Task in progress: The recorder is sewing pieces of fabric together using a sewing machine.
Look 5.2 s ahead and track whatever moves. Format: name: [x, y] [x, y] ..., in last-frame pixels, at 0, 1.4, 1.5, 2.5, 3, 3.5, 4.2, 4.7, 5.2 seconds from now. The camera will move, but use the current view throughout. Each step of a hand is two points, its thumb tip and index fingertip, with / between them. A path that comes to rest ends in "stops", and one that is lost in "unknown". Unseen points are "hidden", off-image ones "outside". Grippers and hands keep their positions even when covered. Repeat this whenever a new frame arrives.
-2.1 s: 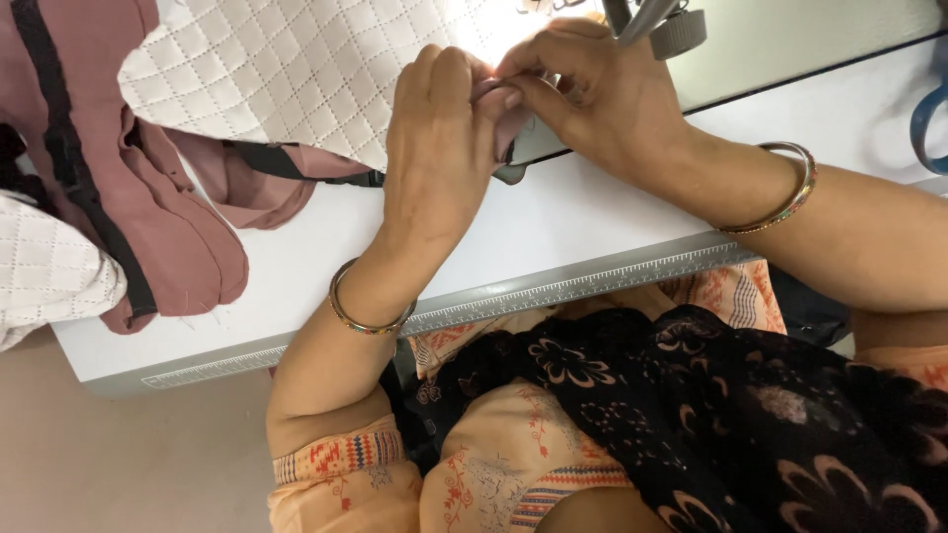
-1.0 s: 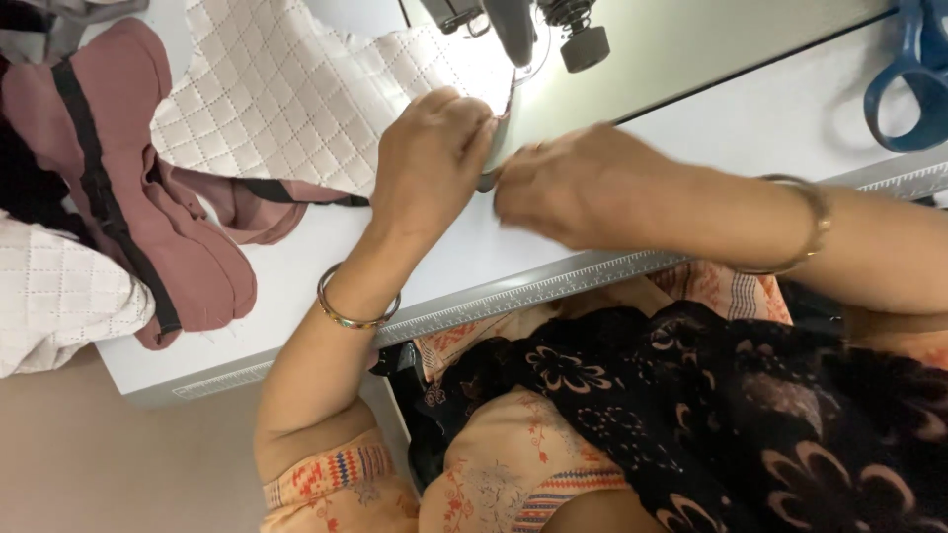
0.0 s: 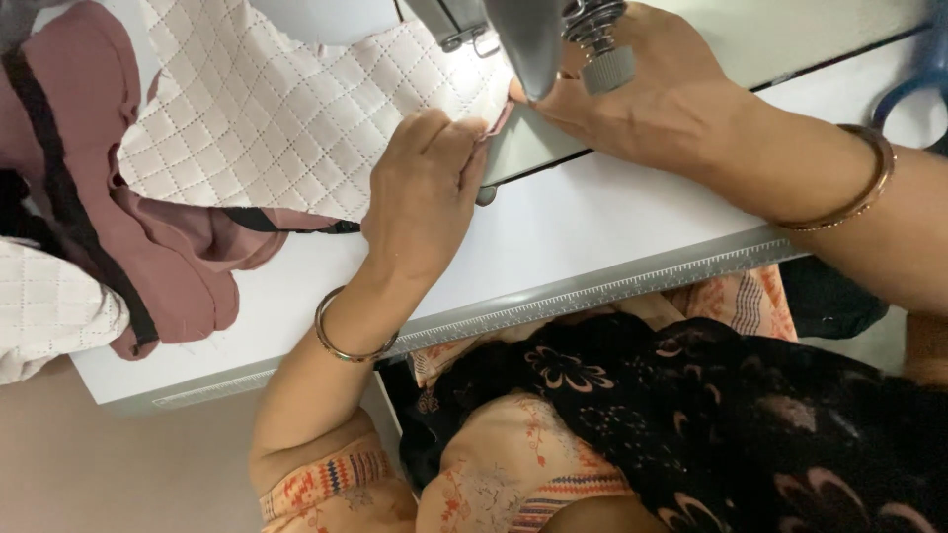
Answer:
white quilted fabric piece with mauve lining: [304, 116] [296, 139] [295, 141] [287, 139] [289, 139] [266, 142] [291, 148] stops
left hand: [482, 147]/[478, 132] [486, 156]/[487, 135] [485, 158]/[488, 137] [483, 146]/[473, 141] [476, 147]/[479, 132] [479, 118]/[464, 118] [478, 163]/[480, 128] [487, 165]/[492, 128] [488, 153]/[494, 114]
right hand: [557, 105]/[520, 83] [543, 76]/[538, 74] [529, 79]/[526, 73] [547, 105]/[505, 98] [526, 105]/[507, 85] [535, 144]/[514, 124] [543, 136]/[544, 114] [533, 118]/[490, 98] [519, 108]/[507, 84]

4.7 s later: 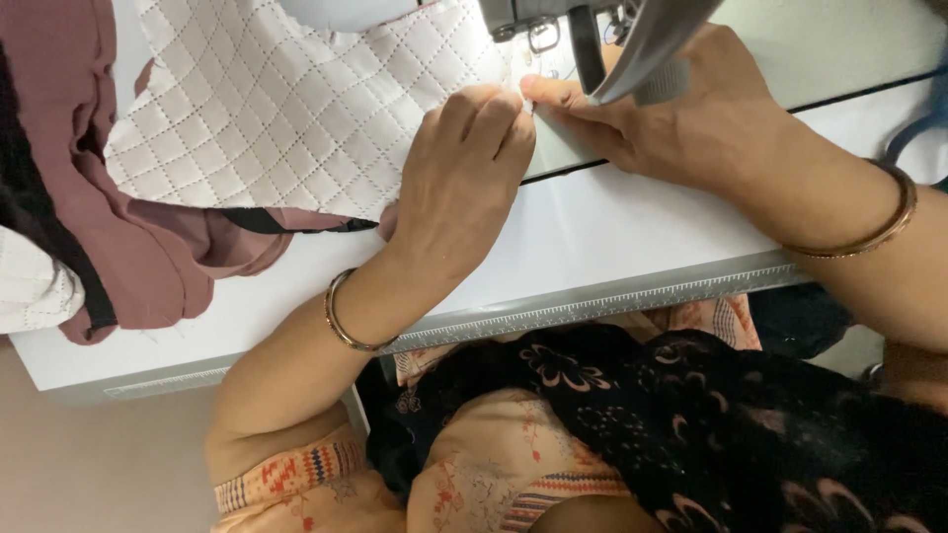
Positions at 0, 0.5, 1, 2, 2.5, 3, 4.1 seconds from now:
white quilted fabric piece with mauve lining: [314, 118] [318, 122] [319, 120] [336, 128] [350, 134] [344, 133] [333, 130]
left hand: [513, 154]/[525, 117] [513, 143]/[526, 103] [497, 95]/[500, 89] [517, 136]/[522, 96] [528, 128]/[529, 89] [518, 117]/[523, 81] [503, 102]/[481, 75]
right hand: [564, 111]/[525, 86] [553, 99]/[544, 74] [546, 148]/[531, 132] [569, 105]/[586, 89] [553, 96]/[559, 82] [590, 58]/[640, 56] [520, 88]/[549, 61]

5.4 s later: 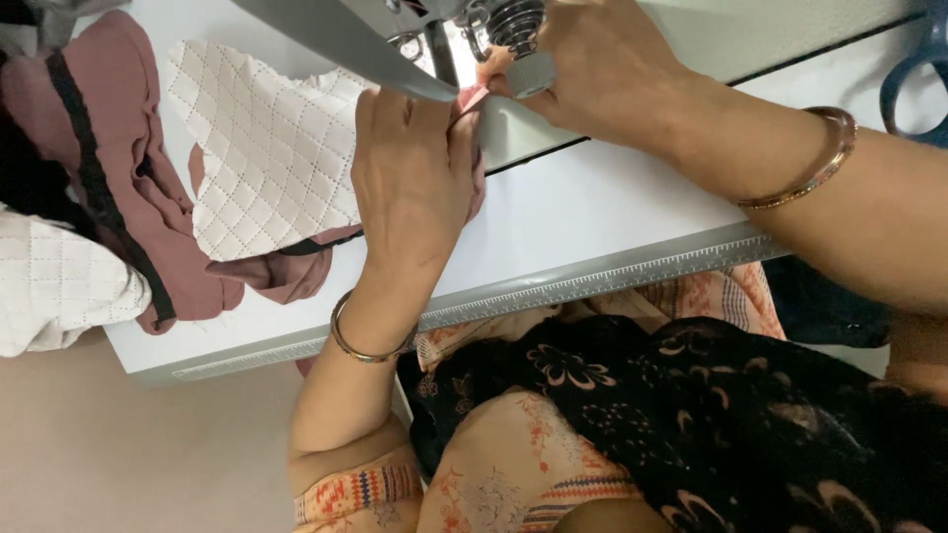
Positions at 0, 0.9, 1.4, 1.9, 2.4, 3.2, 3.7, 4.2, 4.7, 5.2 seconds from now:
white quilted fabric piece with mauve lining: [314, 151] [318, 150] [317, 148] [322, 144] [322, 147] [330, 149] [324, 146] [314, 138] [312, 110] [304, 108]
left hand: [470, 115]/[451, 108] [488, 132]/[485, 103] [500, 137]/[496, 92] [502, 138]/[493, 97] [495, 138]/[494, 105] [509, 142]/[504, 105] [518, 151]/[504, 101] [511, 151]/[505, 96] [504, 131]/[505, 87] [500, 127]/[505, 83]
right hand: [506, 93]/[553, 59] [521, 90]/[558, 66] [558, 78]/[558, 52] [498, 76]/[521, 63] [506, 70]/[515, 59] [534, 86]/[523, 76] [551, 84]/[510, 90] [529, 73]/[498, 72] [557, 65]/[578, 42] [522, 64]/[552, 53]

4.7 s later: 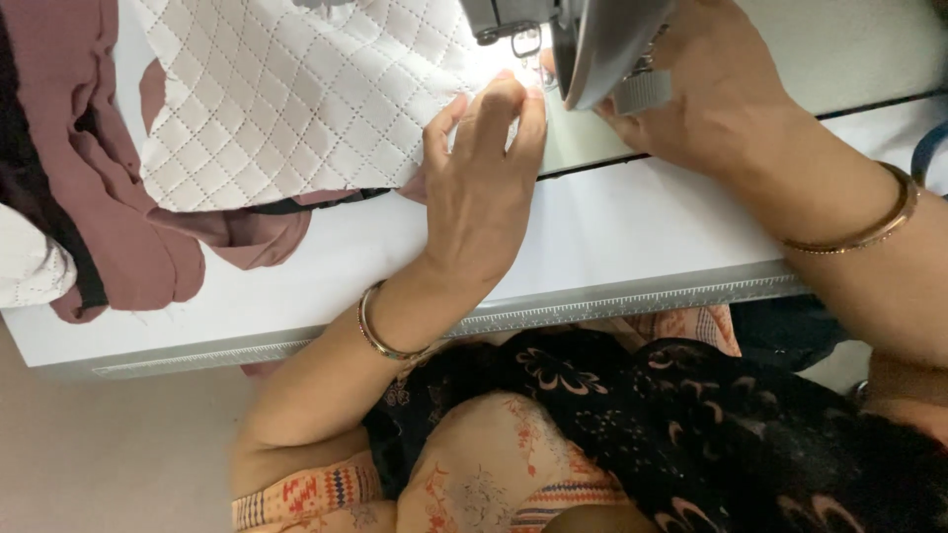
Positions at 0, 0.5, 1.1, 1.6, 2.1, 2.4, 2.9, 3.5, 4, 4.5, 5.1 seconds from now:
white quilted fabric piece with mauve lining: [323, 92] [321, 89] [321, 87] [315, 79] [298, 77] [290, 76] [288, 80] [325, 79] [350, 66] [358, 46] [342, 102]
left hand: [525, 142]/[535, 98] [521, 137]/[538, 94] [523, 132]/[539, 93] [523, 119]/[542, 74] [533, 124]/[523, 87] [481, 78]/[482, 71] [469, 71]/[471, 45] [527, 197]/[538, 180] [598, 233]/[563, 136] [587, 176]/[555, 115] [560, 141]/[523, 71]
right hand: [583, 83]/[606, 64] [562, 79]/[590, 72] [574, 74]/[585, 74] [602, 84]/[586, 62] [564, 82]/[585, 62] [546, 100]/[558, 66] [546, 99]/[552, 78] [528, 136]/[517, 122] [525, 139]/[513, 122] [476, 124]/[483, 113] [530, 197]/[534, 179]

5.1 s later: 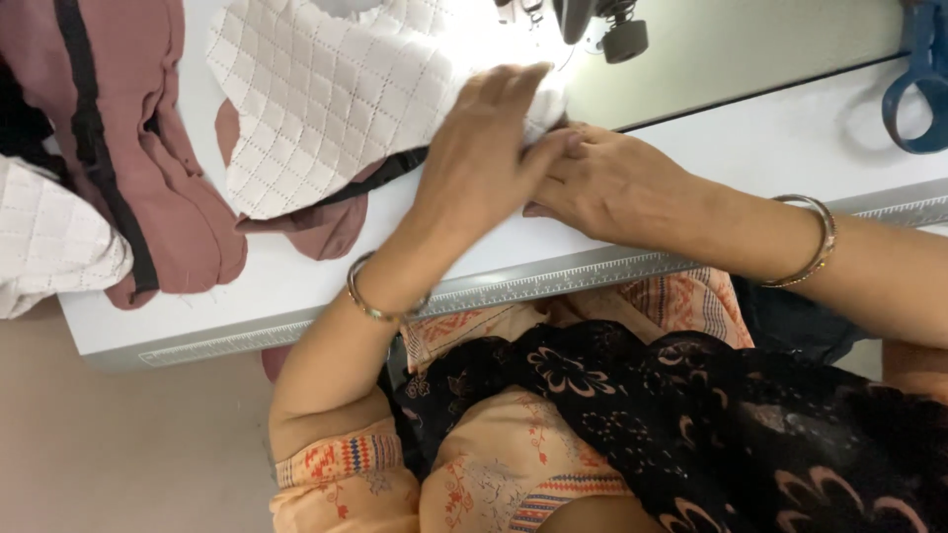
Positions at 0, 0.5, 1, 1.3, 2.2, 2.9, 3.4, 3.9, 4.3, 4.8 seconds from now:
white quilted fabric piece with mauve lining: [363, 96] [332, 63] [329, 78] [335, 82] [332, 69] [318, 70] [324, 64] [316, 65] [310, 70] [306, 66]
left hand: [573, 135]/[538, 68] [506, 94]/[503, 83] [515, 143]/[525, 108] [527, 154]/[544, 106] [510, 134]/[551, 111] [514, 113]/[547, 77] [517, 126]/[531, 98] [514, 118]/[543, 88] [521, 96]/[538, 69] [517, 100]/[527, 79]
right hand: [541, 193]/[545, 176] [549, 190]/[512, 153] [581, 186]/[545, 173] [588, 205]/[552, 180] [596, 208]/[545, 186] [574, 190]/[542, 161] [581, 189]/[542, 157] [576, 189]/[539, 154] [572, 167]/[542, 135] [572, 164]/[542, 134]

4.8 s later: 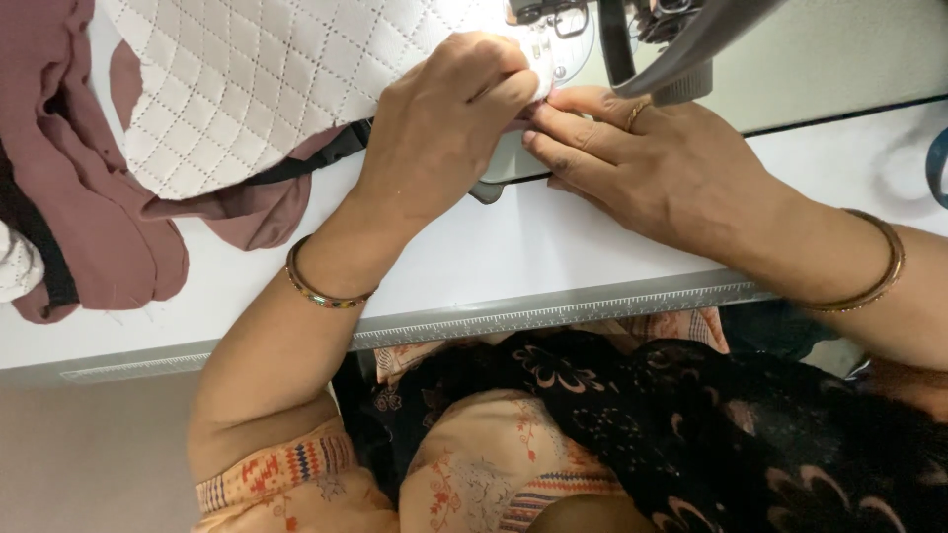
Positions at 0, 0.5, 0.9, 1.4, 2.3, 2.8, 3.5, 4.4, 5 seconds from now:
white quilted fabric piece with mauve lining: [290, 59] [285, 60] [279, 68] [286, 81] [315, 110] [317, 102] [314, 99] [299, 88] [298, 86]
left hand: [517, 106]/[531, 86] [510, 104]/[522, 92] [507, 96]/[523, 77] [496, 137]/[489, 102] [541, 133]/[515, 136] [524, 117]/[522, 105] [527, 119]/[551, 58] [519, 120]/[521, 100] [523, 127]/[534, 103]
right hand: [571, 175]/[542, 143] [564, 172]/[541, 139] [557, 174]/[537, 127] [561, 173]/[549, 130] [556, 154]/[549, 110] [551, 121]/[558, 94] [568, 141]/[567, 127] [566, 169]/[541, 148] [568, 172]/[545, 154]

